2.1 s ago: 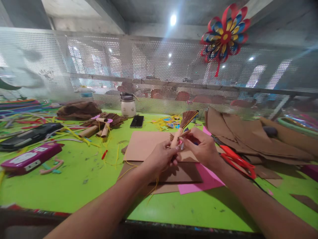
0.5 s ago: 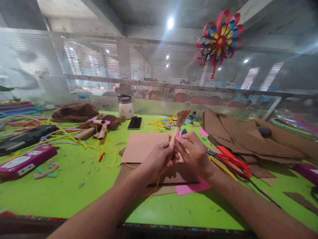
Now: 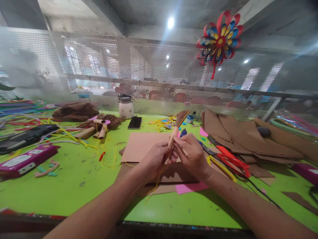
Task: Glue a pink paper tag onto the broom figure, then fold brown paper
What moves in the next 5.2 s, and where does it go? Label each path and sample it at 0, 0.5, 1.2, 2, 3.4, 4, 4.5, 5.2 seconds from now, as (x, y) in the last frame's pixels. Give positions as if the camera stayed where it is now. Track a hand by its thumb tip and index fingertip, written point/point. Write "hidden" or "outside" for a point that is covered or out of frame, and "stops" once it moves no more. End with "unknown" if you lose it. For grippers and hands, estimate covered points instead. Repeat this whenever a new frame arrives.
brown paper broom figure with yellow string: (174, 133) (174, 133) (175, 132) (174, 132) (168, 132) (161, 128) (157, 129) (167, 130)
round pink paper tag: (178, 135) (179, 135) (179, 134) (177, 133) (169, 129) (161, 123) (157, 125) (167, 125)
left hand: (176, 148)/(178, 152) (177, 145)/(178, 151) (176, 146)/(178, 151) (174, 143)/(176, 145) (167, 139)/(171, 140) (164, 134)/(169, 135) (158, 135)/(161, 135) (170, 137)/(173, 137)
right hand: (177, 146)/(172, 139) (178, 147)/(172, 140) (178, 146)/(173, 139) (192, 132)/(191, 130) (171, 151)/(175, 160) (164, 166)/(162, 167) (181, 178)/(178, 190) (172, 153)/(170, 155)

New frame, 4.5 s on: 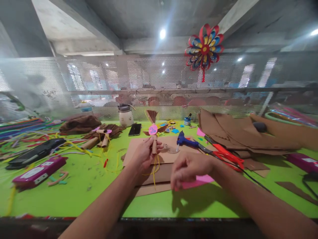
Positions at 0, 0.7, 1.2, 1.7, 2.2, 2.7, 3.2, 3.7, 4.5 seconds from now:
brown paper broom figure with yellow string: (154, 133) (161, 134) (163, 134) (163, 134) (162, 134) (163, 135) (162, 134) (164, 137) (183, 125)
round pink paper tag: (153, 130) (160, 130) (163, 131) (163, 131) (162, 131) (162, 131) (161, 131) (163, 134) (183, 120)
left hand: (155, 139)/(157, 139) (164, 139)/(167, 140) (166, 141)/(168, 141) (166, 141)/(168, 141) (163, 139)/(167, 141) (165, 143)/(167, 142) (165, 142)/(167, 143) (166, 145)/(169, 147) (171, 154)/(172, 158)
right hand: (172, 174)/(171, 185) (166, 153)/(165, 156) (163, 157)/(162, 161) (162, 158)/(166, 165) (162, 157)/(165, 163) (162, 156)/(166, 163) (160, 157)/(166, 163) (162, 154)/(165, 161) (181, 135)/(182, 141)

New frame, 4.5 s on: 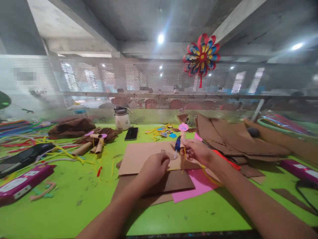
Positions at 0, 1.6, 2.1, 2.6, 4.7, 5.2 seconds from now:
brown paper broom figure with yellow string: (183, 133) hidden (96, 133) stops
round pink paper tag: (183, 127) hidden (96, 129) stops
right hand: (181, 142)/(182, 148) (163, 171)/(163, 177) (167, 167)/(167, 171) (191, 133)/(192, 141) (237, 145)/(240, 142) unknown

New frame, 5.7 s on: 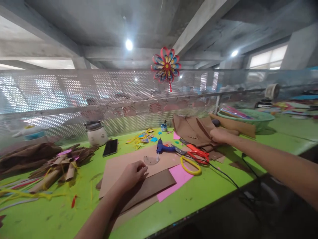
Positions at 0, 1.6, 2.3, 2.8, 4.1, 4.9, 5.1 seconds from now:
long brown paper strip: (208, 128) (149, 219) (155, 195) (161, 198) (162, 198) stops
left hand: (147, 169)/(146, 173) (144, 162)/(146, 159) (148, 164)/(153, 158) (153, 165)/(151, 166) (150, 167)/(150, 166) (151, 166)/(153, 162) (151, 165)/(152, 162)
right hand: (212, 133)/(213, 136) outside (152, 159)/(148, 159) (157, 164)/(155, 163) (161, 163)/(161, 159) (163, 160)/(162, 157) (164, 159)/(164, 155)

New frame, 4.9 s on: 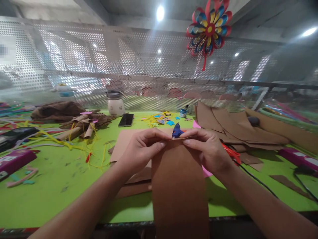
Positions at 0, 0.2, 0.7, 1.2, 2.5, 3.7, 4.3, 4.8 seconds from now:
left hand: (168, 145)/(170, 142) (169, 144)/(170, 141) (171, 149)/(174, 157) (171, 150)/(170, 163) (174, 150)/(170, 161) (174, 152)/(173, 163) (175, 153)/(169, 165) (171, 151)/(163, 163)
right hand: (184, 142)/(183, 138) (186, 142)/(186, 137) (181, 149)/(177, 148) (182, 148)/(179, 146) (175, 149)/(175, 151) (172, 153)/(171, 154) (174, 152)/(171, 153) (183, 148)/(177, 147)

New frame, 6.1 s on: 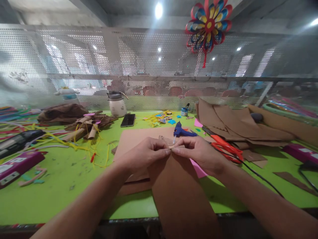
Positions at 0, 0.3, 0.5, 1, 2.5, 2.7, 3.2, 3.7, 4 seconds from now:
long brown paper strip: (180, 193) (182, 195) (182, 196) (179, 198) (179, 198) (181, 199) (188, 196) (174, 189) (171, 197)
left hand: (173, 152)/(170, 161) (174, 152)/(167, 162) (173, 152)/(169, 161) (172, 153)/(167, 162) (174, 153)/(171, 162) (174, 154)/(173, 162) (170, 154)/(170, 159) (164, 143)/(166, 138) (168, 149)/(171, 150)
right hand: (174, 151)/(176, 154) (175, 144)/(177, 154) (173, 149)/(176, 155) (177, 149)/(179, 153) (172, 148)/(177, 158) (173, 150)/(177, 156) (180, 145)/(185, 150) (182, 141)/(189, 148) (179, 150)/(180, 157)

